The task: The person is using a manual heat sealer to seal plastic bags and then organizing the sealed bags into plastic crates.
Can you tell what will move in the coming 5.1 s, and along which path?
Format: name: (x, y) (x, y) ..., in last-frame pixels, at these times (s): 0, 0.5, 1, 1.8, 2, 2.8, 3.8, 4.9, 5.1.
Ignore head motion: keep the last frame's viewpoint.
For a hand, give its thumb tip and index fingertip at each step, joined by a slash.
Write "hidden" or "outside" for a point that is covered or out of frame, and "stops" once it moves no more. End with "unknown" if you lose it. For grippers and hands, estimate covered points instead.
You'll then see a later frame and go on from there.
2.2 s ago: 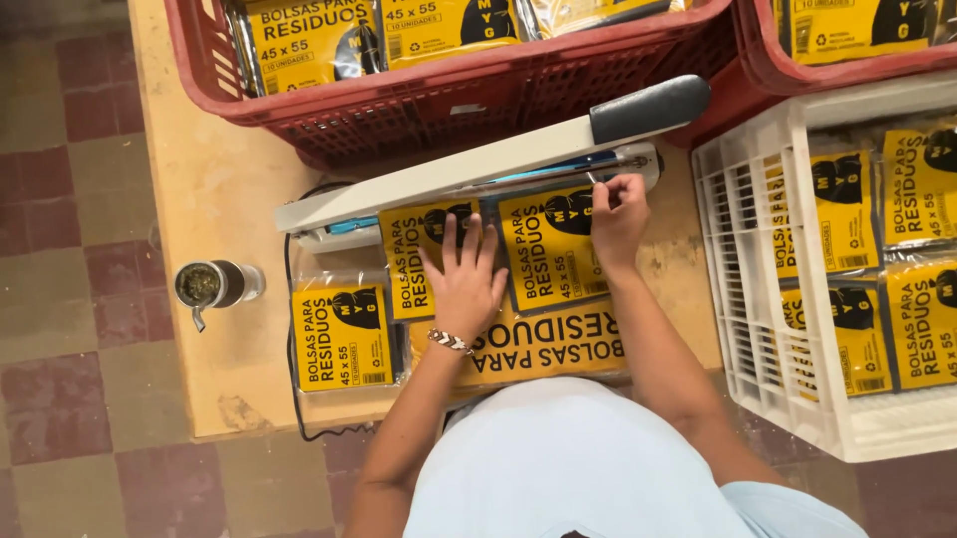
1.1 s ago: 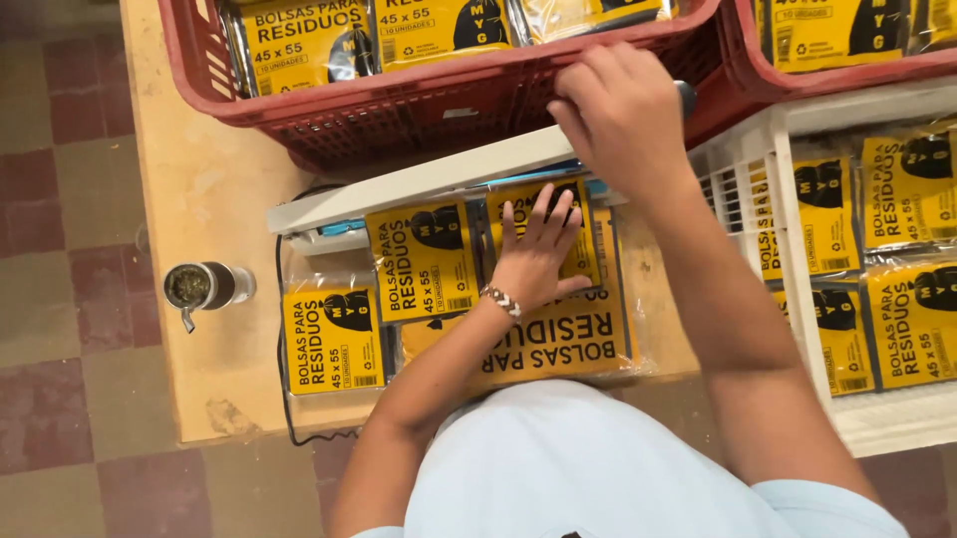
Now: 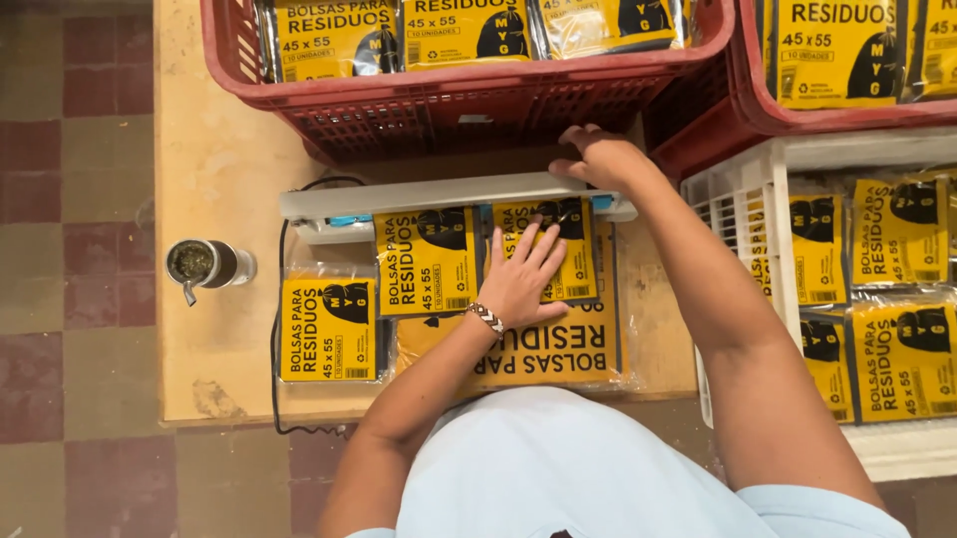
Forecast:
white heat sealer lever with dark grip: (464, 191) (471, 186) (476, 188) (473, 188) (471, 189) (492, 174) stops
small yellow trash bag pack: (428, 260) (428, 260) (428, 260) (430, 258) (431, 262) (432, 263) (756, 292) hidden hidden
small yellow trash bag pack: (544, 251) (546, 249) (546, 249) (546, 249) (546, 249) (546, 249) (806, 296) hidden hidden
left hand: (568, 308)/(564, 244) (508, 290)/(498, 262) (391, 253)/(365, 245) (396, 255)/(393, 255) (399, 256)/(394, 255) (399, 270)/(378, 248) (640, 333)/(647, 291) (315, 311)/(296, 312) (310, 329)/(298, 316)
right hand: (549, 166)/(563, 142) (534, 168)/(565, 145) (539, 169)/(569, 154) (532, 171)/(571, 156) (532, 170)/(570, 154) (568, 217)/(578, 232) (841, 346)/(865, 304) unknown

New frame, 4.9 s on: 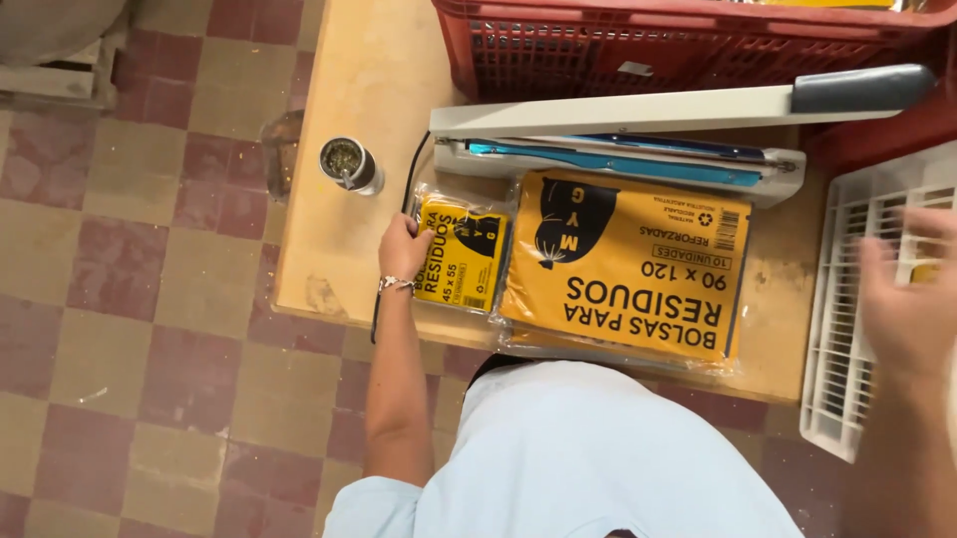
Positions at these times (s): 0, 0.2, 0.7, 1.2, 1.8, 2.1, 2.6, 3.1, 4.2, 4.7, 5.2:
white heat sealer lever with dark grip: (673, 109) (673, 109) (673, 109) (673, 109) (673, 109) (673, 109) (673, 109) (636, 134) (608, 148) (609, 147) (617, 139)
small yellow trash bag pack: (459, 257) (455, 263) (558, 280) (560, 222) (549, 211) stops
small yellow trash bag pack: hidden hidden (572, 280) (649, 232) (658, 228) (654, 230) (667, 222) stops
left hand: (436, 236)/(417, 233) (441, 245)/(430, 232) (512, 247)/(519, 253) (521, 188)/(520, 203) (502, 166)/(498, 170) (495, 167)/(496, 169) (496, 167)/(496, 169) (500, 168)/(496, 170) (511, 191)/(502, 199) (516, 195)/(507, 201) (527, 194)/(507, 193)

